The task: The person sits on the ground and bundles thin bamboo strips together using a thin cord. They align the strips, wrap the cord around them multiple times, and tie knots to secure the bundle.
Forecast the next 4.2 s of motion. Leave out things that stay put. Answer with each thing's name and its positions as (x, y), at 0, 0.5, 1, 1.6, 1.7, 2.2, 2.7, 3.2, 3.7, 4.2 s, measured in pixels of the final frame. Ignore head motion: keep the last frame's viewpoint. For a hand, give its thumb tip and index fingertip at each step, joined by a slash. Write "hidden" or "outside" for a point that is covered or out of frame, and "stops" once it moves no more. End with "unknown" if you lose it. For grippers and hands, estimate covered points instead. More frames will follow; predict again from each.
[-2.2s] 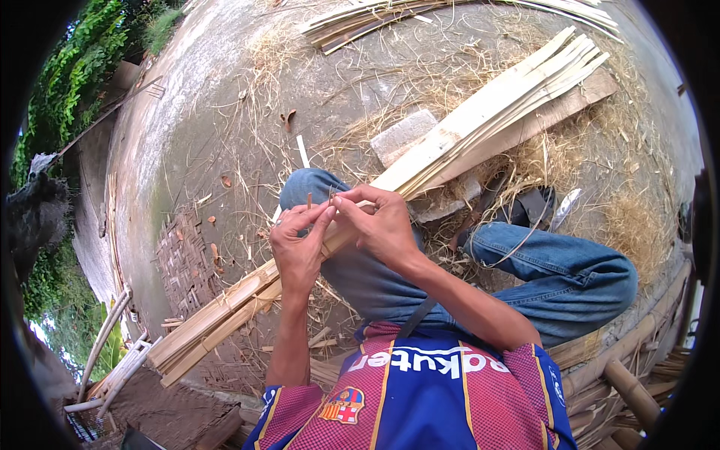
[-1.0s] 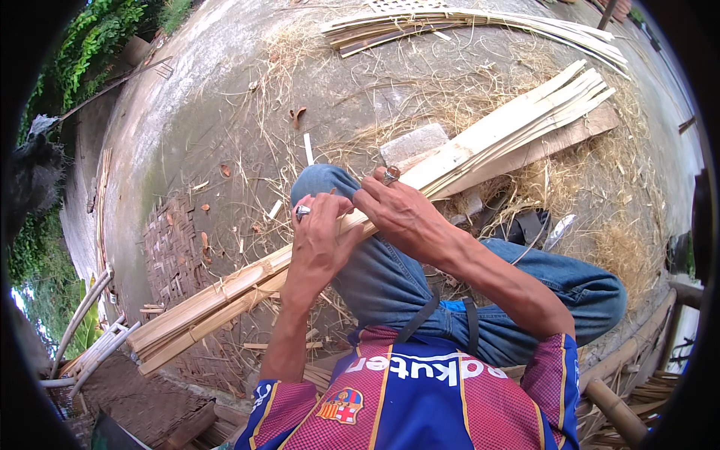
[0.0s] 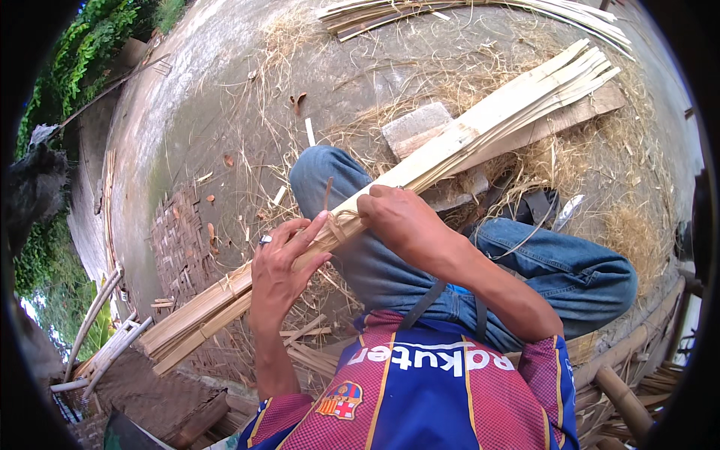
bundle of bamboo strips: (366, 200) (375, 189) (372, 196) (372, 199) (374, 199) (378, 190) (376, 198) (476, 139) (457, 106) (522, 54)
thin tying cord: (335, 224) (332, 219) (334, 218) (335, 222) (336, 221) (334, 223) (331, 224) (323, 225) (245, 259) hidden
left hand: (326, 255)/(326, 216) (332, 255)/(321, 212) (326, 258)/(323, 211) (323, 256)/(322, 211) (324, 255)/(324, 211) (325, 256)/(325, 213) (326, 262)/(322, 213) (298, 259)/(290, 184) (240, 273)/(221, 230) (340, 219)/(304, 170)
right hand: (371, 217)/(371, 214) (348, 217)/(346, 209) (350, 220)/(348, 214) (346, 230)/(349, 225) (343, 237)/(344, 231) (349, 223)/(360, 217) (340, 240)/(346, 240) (535, 123)/(511, 130) (508, 67)/(478, 64) (548, 30)/(519, 22)

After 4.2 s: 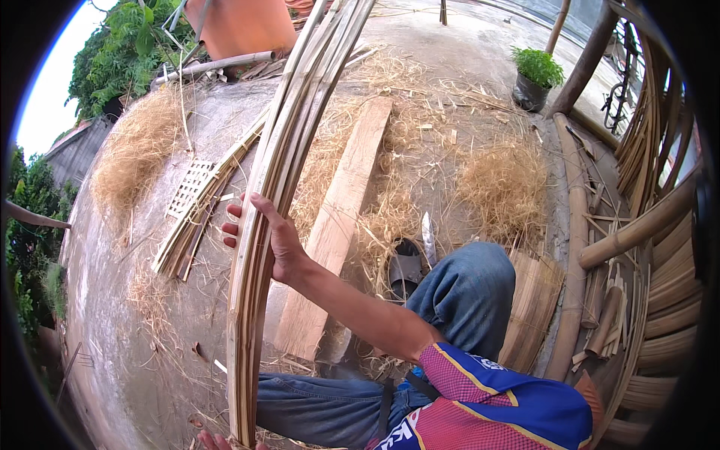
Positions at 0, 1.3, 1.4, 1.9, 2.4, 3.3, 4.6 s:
bundle of bamboo strips: (257, 242) (339, 184) (341, 123) outside outside hidden outside
left hand: (274, 439)/(229, 432) outside (178, 440)/(125, 351) unknown
right hand: (254, 198)/(243, 200) (269, 236)/(282, 259) (232, 205)/(249, 241) unknown

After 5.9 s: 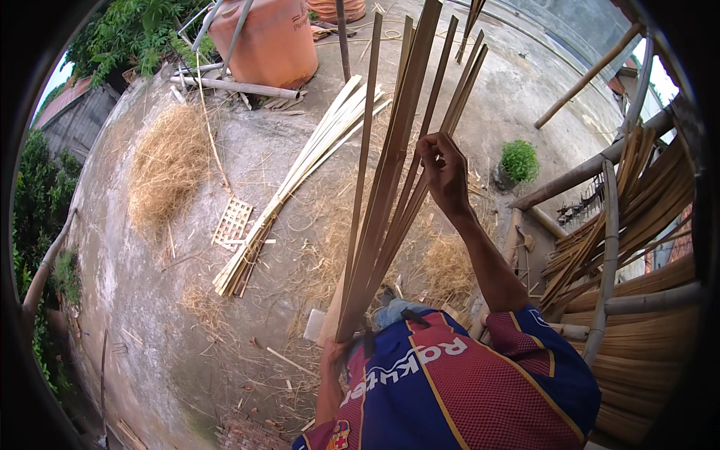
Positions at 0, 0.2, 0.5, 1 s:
bundle of bamboo strips: (377, 236) (378, 231) (382, 227) (392, 219)
right hand: (413, 149)/(417, 153) (396, 164)/(401, 166) (432, 134)/(431, 138) (418, 112)/(423, 112)

